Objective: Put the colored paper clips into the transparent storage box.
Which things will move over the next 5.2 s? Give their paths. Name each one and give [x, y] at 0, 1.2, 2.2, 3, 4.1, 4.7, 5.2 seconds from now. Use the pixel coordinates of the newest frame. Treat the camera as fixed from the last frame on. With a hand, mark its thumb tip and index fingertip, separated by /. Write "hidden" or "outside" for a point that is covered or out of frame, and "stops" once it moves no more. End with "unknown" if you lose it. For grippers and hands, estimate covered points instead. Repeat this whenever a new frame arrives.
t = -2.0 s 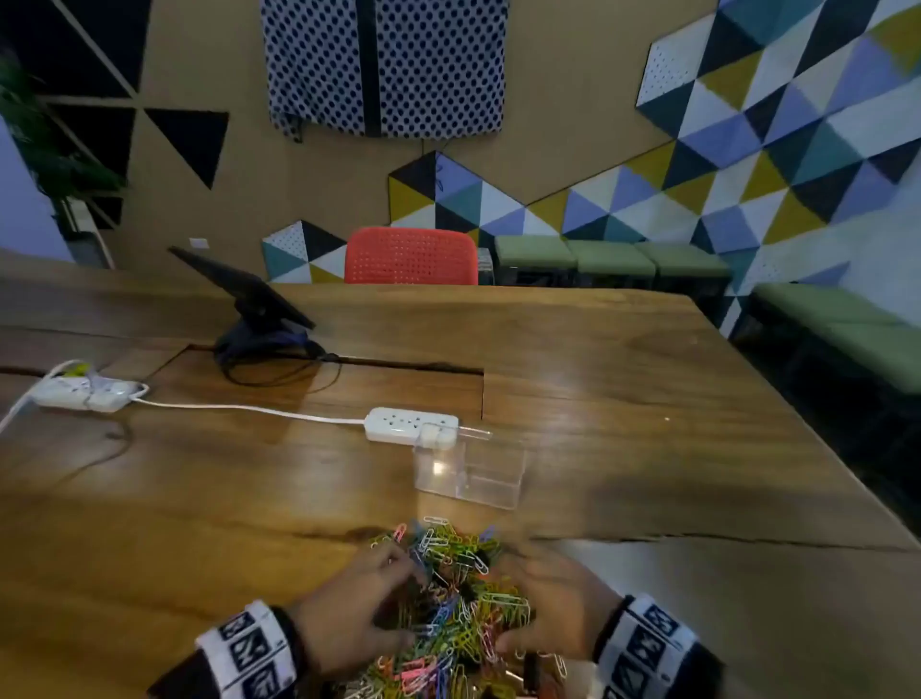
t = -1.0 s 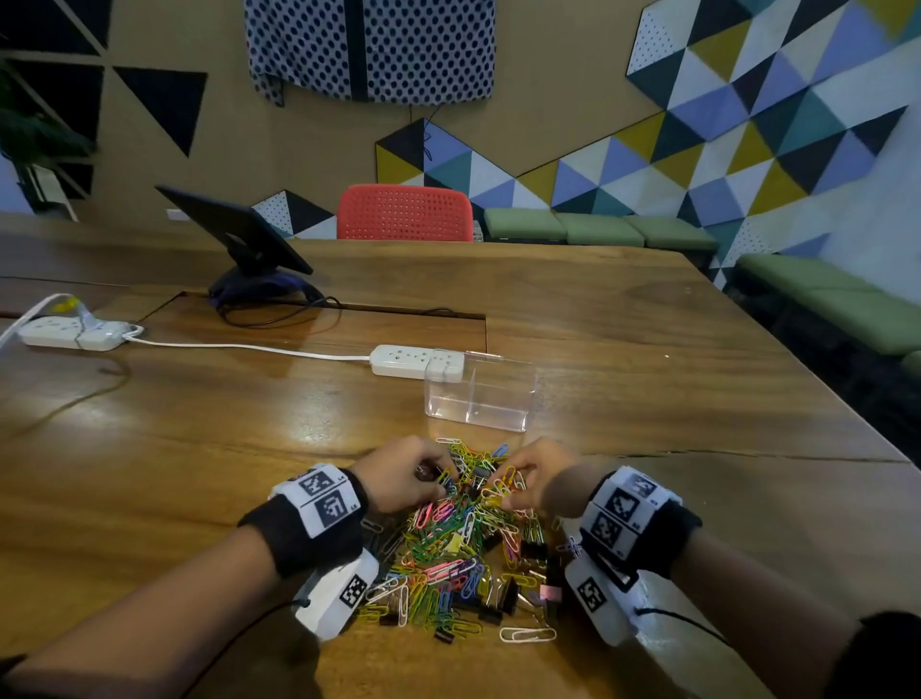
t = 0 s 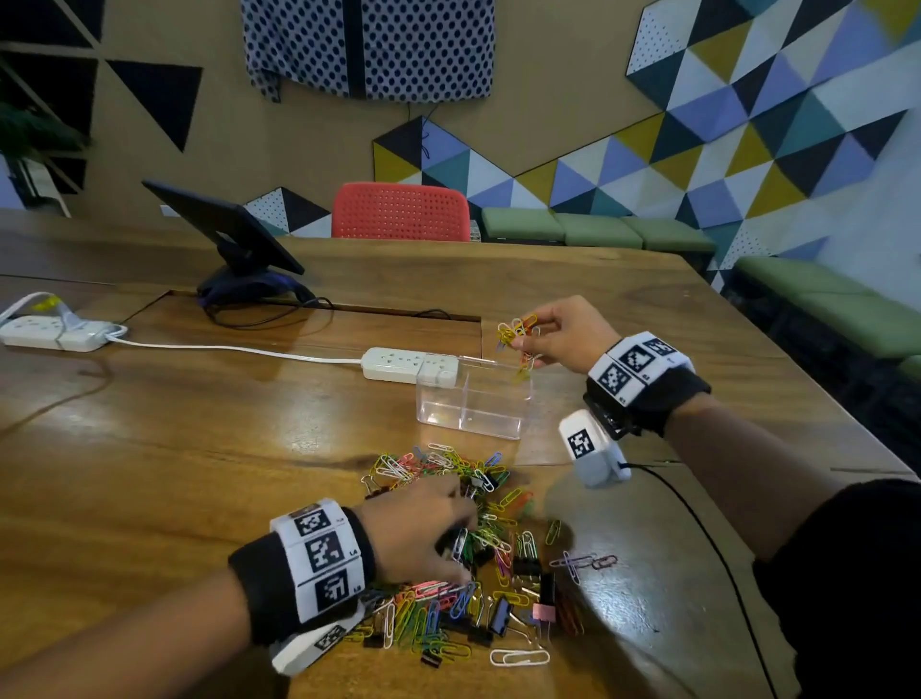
bunch of yellow paper clips: [511, 334] [495, 439] stops
bunch of yellow and green paper clips: hidden hidden hidden hidden [509, 473] [508, 391] [503, 405]
left hand: [476, 574]/[477, 520] [442, 552]/[460, 541] [453, 512]/[461, 505] [495, 383]/[513, 372] [436, 512]/[436, 481] [433, 542]/[460, 503] [429, 528]/[447, 515]
right hand: [515, 345]/[510, 333] [502, 398]/[495, 396] [498, 565]/[496, 486] [498, 557]/[483, 539] [517, 483]/[510, 471] [522, 398]/[522, 386] [514, 402]/[510, 399]

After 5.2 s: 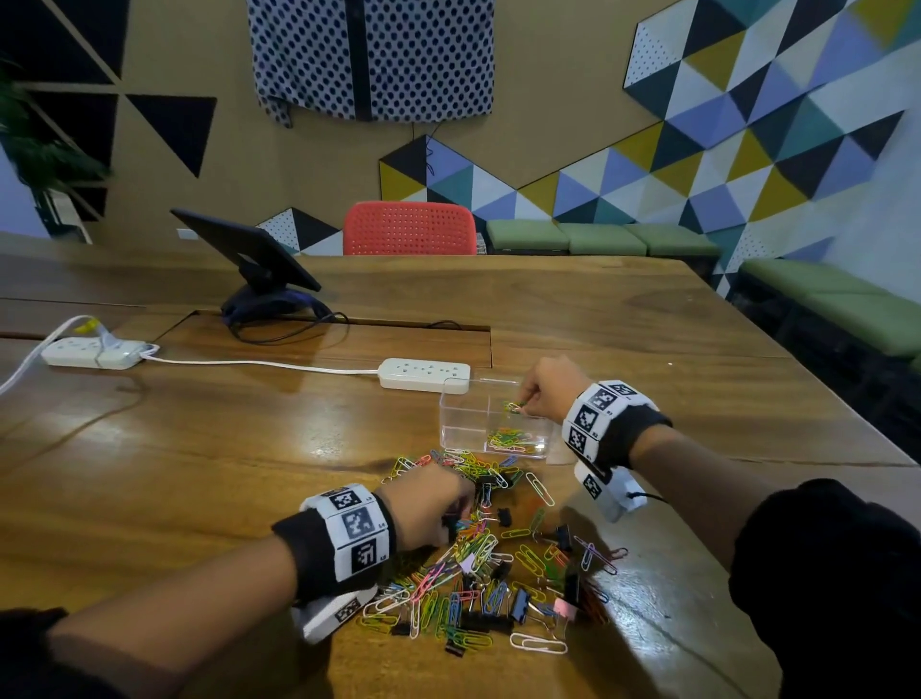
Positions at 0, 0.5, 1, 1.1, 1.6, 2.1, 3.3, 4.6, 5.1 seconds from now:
bunch of blue and pink paper clips: hidden [462, 482] [475, 441] [481, 432] [508, 370] [533, 402] [526, 439] hidden hidden
bunch of yellow and white paper clips: hidden hidden hidden hidden hidden hidden [455, 461] [476, 422] [519, 377]
left hand: [448, 525]/[465, 512] [455, 496]/[461, 478] [465, 456]/[473, 440] [471, 444]/[479, 426] [507, 380]/[507, 362] [515, 395]/[539, 387] [463, 479]/[469, 452] [474, 428]/[479, 416] [519, 383]/[526, 370]
right hand: [524, 405]/[520, 402] [529, 397]/[511, 396] [523, 546]/[524, 473] [518, 547]/[518, 487] [529, 534]/[510, 522] [536, 570]/[527, 552] [540, 561]/[521, 551] [540, 402]/[530, 400] [559, 480]/[533, 470]

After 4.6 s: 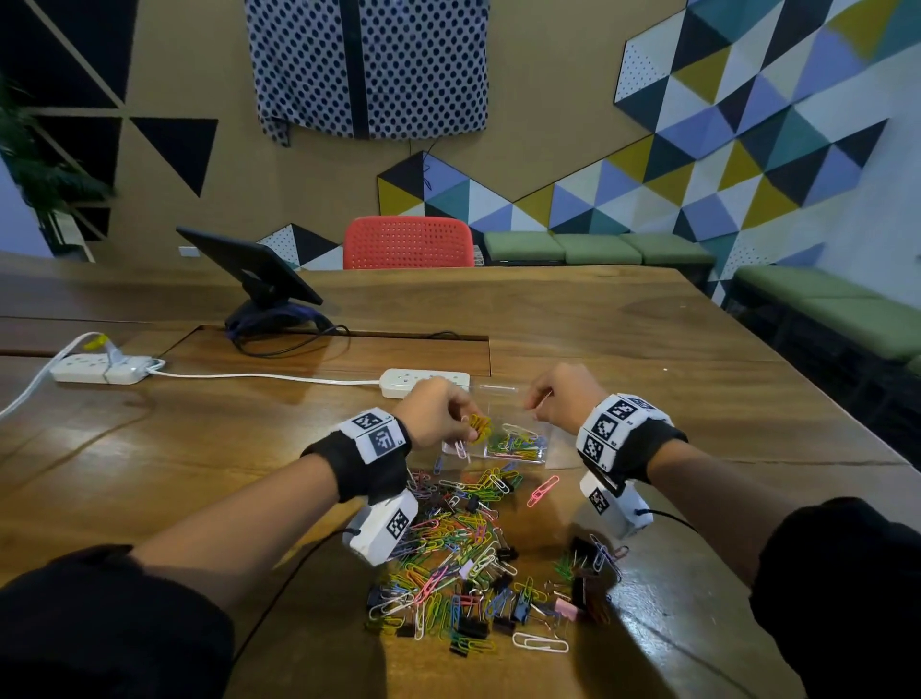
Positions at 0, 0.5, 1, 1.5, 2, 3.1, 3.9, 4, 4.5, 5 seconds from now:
bunch of yellow and white paper clips: [476, 428] [517, 384] [528, 405] [519, 436] hidden hidden hidden hidden hidden hidden
pink paper clip: [543, 491] [543, 491] [537, 504] [536, 510] stops
left hand: [474, 434]/[479, 422] [517, 390]/[523, 377] [521, 408]/[536, 400] [516, 408]/[534, 400] [511, 397]/[527, 396] [494, 500]/[494, 485] [475, 484]/[473, 473] [470, 492]/[472, 478] [465, 481]/[471, 485] [473, 486]/[480, 475]
right hand: [537, 408]/[528, 406] [558, 484]/[532, 474] [549, 497]/[536, 494] [550, 507]/[544, 499] [547, 486]/[543, 481] [519, 496]/[509, 480] [536, 481]/[513, 461] [529, 481]/[489, 460] [528, 484]/[512, 478] [529, 488]/[520, 479]

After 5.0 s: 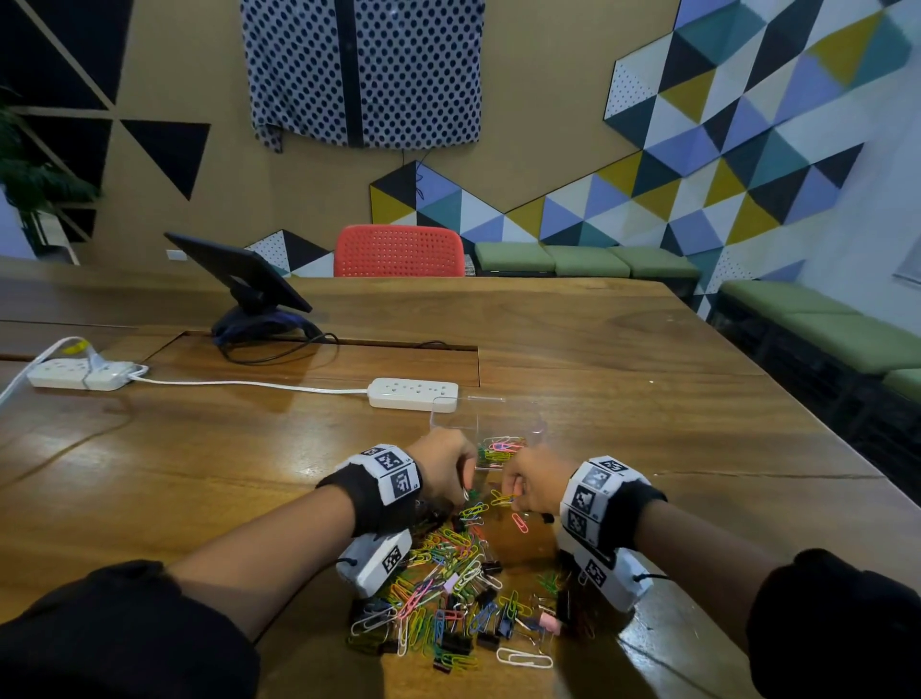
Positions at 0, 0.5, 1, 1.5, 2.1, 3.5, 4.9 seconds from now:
green and white paper clips: [469, 491] [508, 413] [510, 418] hidden hidden hidden hidden
yellow paper clip: hidden hidden [522, 476] [516, 414] hidden hidden hidden
left hand: [459, 498]/[466, 486] [505, 417]/[509, 411] [512, 425]/[512, 413] [483, 407]/[503, 396] [481, 509]/[475, 492] [495, 507]/[493, 499] [482, 435]/[466, 432]
right hand: [515, 499]/[506, 490] [526, 506]/[514, 501] [527, 475]/[523, 468] [531, 411]/[521, 415] [517, 427]/[503, 423] [536, 514]/[532, 515] [521, 445]/[519, 442]

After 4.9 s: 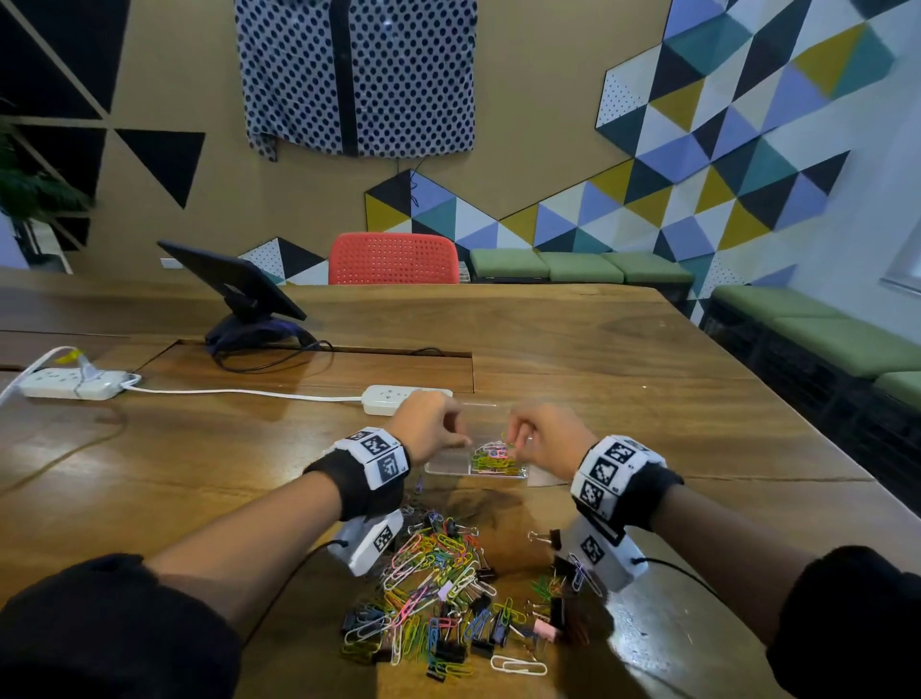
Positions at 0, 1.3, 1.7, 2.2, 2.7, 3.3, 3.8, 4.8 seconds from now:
pink and white paper clips: hidden [408, 506] [411, 504] [414, 488] [437, 462] [504, 401] [514, 419] hidden
left hand: [475, 441]/[460, 439] [399, 513]/[407, 492] [399, 502]/[405, 492] [406, 488]/[403, 479] [426, 465]/[423, 455] [497, 404]/[492, 395] [507, 425]/[501, 416] [460, 411]/[473, 415]
right hand: [515, 451]/[512, 448] [441, 566]/[436, 538] [460, 546]/[450, 540] [498, 429]/[495, 426] [504, 422]/[495, 422] [536, 459]/[523, 453] [504, 514]/[497, 503] [513, 475]/[507, 480]

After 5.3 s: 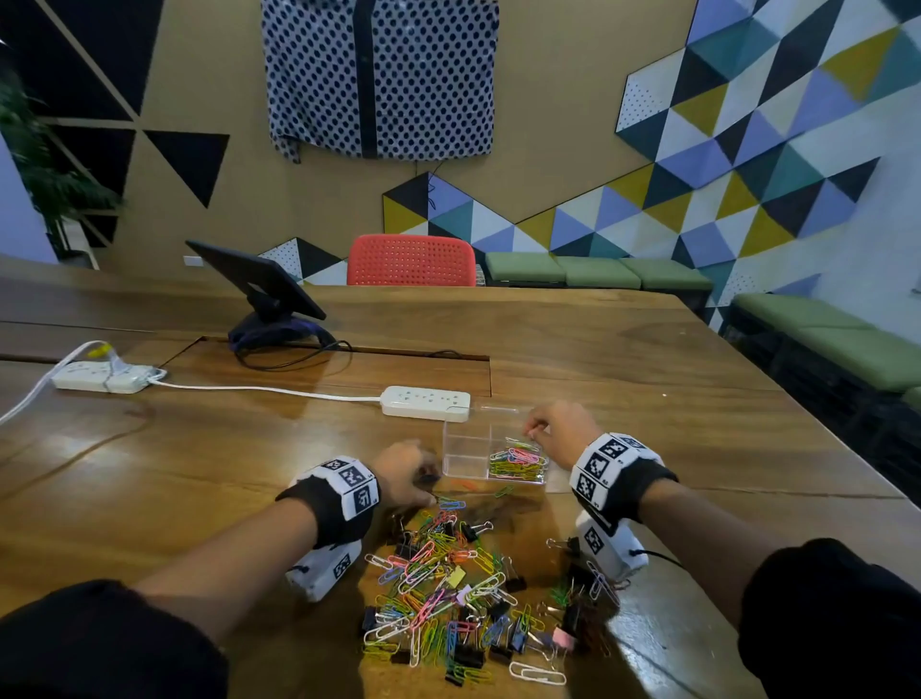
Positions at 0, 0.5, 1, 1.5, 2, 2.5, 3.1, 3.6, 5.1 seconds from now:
blue paper clip: [452, 504] [452, 504] [452, 504] [442, 514] [442, 439] [506, 413] hidden hidden hidden
left hand: [435, 498]/[437, 472] [448, 508]/[448, 497] [445, 504]/[446, 502] [433, 511]/[437, 503] [431, 440]/[440, 434] [489, 414]/[498, 409] [521, 429]/[527, 430] [477, 420]/[486, 426] [457, 500]/[444, 501]
right hand: [533, 426]/[523, 432] [516, 484]/[498, 486] [518, 485]/[516, 496] [469, 512]/[460, 514] [440, 546]/[440, 545] [480, 540]/[482, 529] [519, 522]/[528, 510] [518, 479]/[530, 470] [529, 422]/[531, 425]

